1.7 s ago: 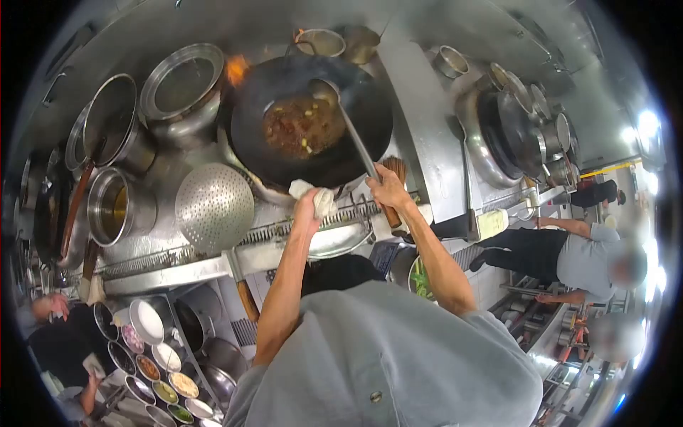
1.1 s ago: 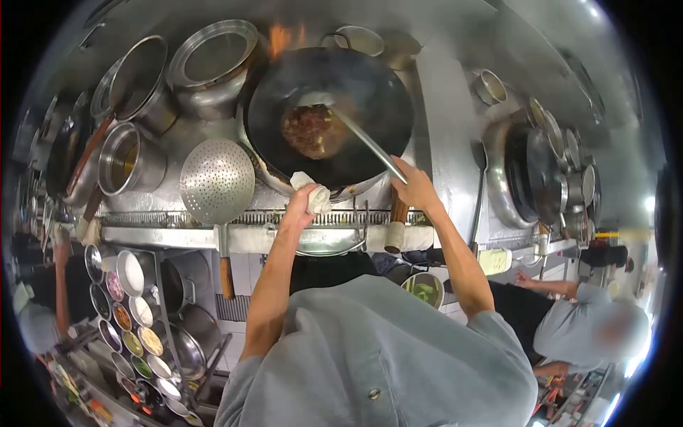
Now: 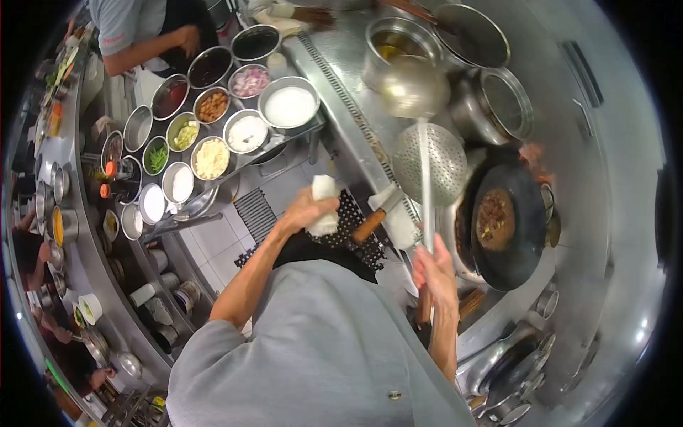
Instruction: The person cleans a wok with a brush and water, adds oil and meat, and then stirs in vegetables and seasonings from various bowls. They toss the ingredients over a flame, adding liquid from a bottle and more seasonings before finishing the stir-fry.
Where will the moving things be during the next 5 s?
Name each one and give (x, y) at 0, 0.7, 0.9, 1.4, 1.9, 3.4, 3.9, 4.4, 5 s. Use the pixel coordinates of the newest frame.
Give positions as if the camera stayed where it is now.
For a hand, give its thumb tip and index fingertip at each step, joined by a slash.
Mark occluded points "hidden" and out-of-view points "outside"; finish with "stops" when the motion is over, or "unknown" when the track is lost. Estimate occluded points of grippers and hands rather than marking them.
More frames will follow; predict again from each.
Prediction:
black wok: (506, 225) (506, 225) (506, 225) (506, 225) (506, 225) (518, 245) (518, 243) (510, 252) (500, 264)
long-handled metal ladle: (425, 176) (322, 153) (324, 154) (320, 141) (312, 158) (516, 273) (516, 267) (523, 307) (517, 308)
white cloth: (323, 205) (281, 150) (279, 149) (277, 147) (274, 145) (493, 280) (494, 277) (488, 285) (470, 304)
left hand: (350, 201)/(344, 185) (294, 136)/(265, 114) (291, 134)/(263, 111) (288, 135)/(262, 111) (289, 133)/(263, 108) (514, 273)/(505, 277) (513, 272)/(508, 279) (496, 280)/(498, 286) (486, 296)/(485, 301)
right hand: (420, 248)/(422, 227) (336, 195)/(344, 174) (333, 199)/(343, 177) (336, 187)/(345, 165) (328, 201)/(320, 195) (502, 299)/(507, 294) (507, 291)/(509, 288) (507, 345)/(511, 336) (506, 336)/(512, 328)

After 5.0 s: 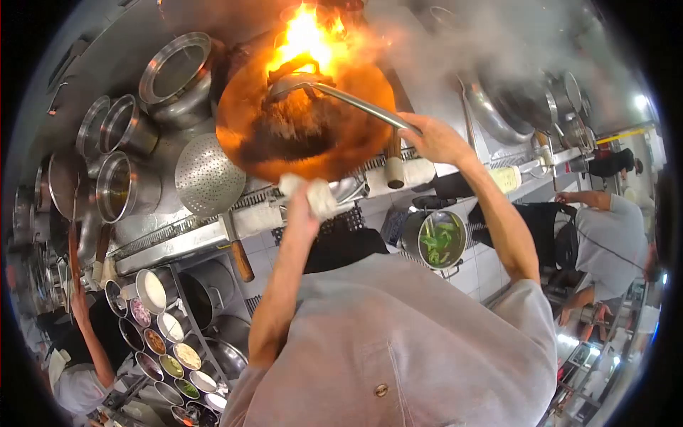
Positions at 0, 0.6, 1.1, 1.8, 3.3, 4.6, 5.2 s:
black wok: (306, 115) (310, 106) (292, 75) (295, 69) (303, 94) (302, 84) (306, 100)
long-handled metal ladle: (357, 105) (355, 101) (359, 100) (334, 105) (387, 133) (357, 106) (381, 120)
white cloth: (311, 195) (325, 204) (301, 143) (300, 141) (309, 172) (311, 153) (315, 181)
left hand: (309, 167)/(317, 168) (325, 173)/(329, 170) (304, 110)/(314, 113) (308, 108)/(317, 116) (306, 145)/(317, 143) (309, 131)/(318, 132) (311, 151)/(318, 153)
right hand: (399, 129)/(394, 112) (387, 125)/(388, 111) (387, 125)/(391, 114) (367, 117)/(364, 107) (406, 194)/(407, 178) (396, 122)/(387, 111) (427, 133)/(417, 121)

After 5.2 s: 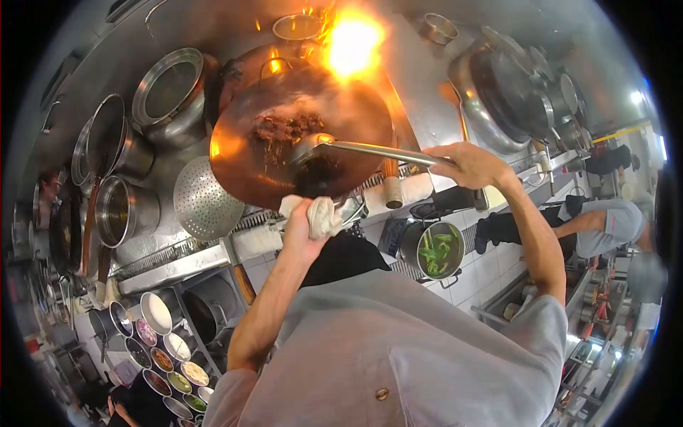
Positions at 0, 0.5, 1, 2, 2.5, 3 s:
black wok: (302, 139) (297, 125) (291, 131) (304, 149) (311, 153) (321, 151)
long-handled metal ladle: (379, 152) (359, 131) (352, 131) (354, 221) (350, 217) (358, 214)
white cloth: (315, 215) (304, 196) (309, 212) (300, 244) (316, 257) (324, 256)
left hand: (310, 184)/(316, 186) (305, 183)/(313, 185) (304, 181)/(305, 186) (302, 222)/(308, 224) (323, 237)/(327, 234) (331, 231)/(337, 232)
right hand: (425, 166)/(416, 151) (404, 162)/(399, 145) (384, 165)/(380, 151) (379, 250)/(356, 246) (355, 236)/(358, 223) (364, 232)/(356, 230)

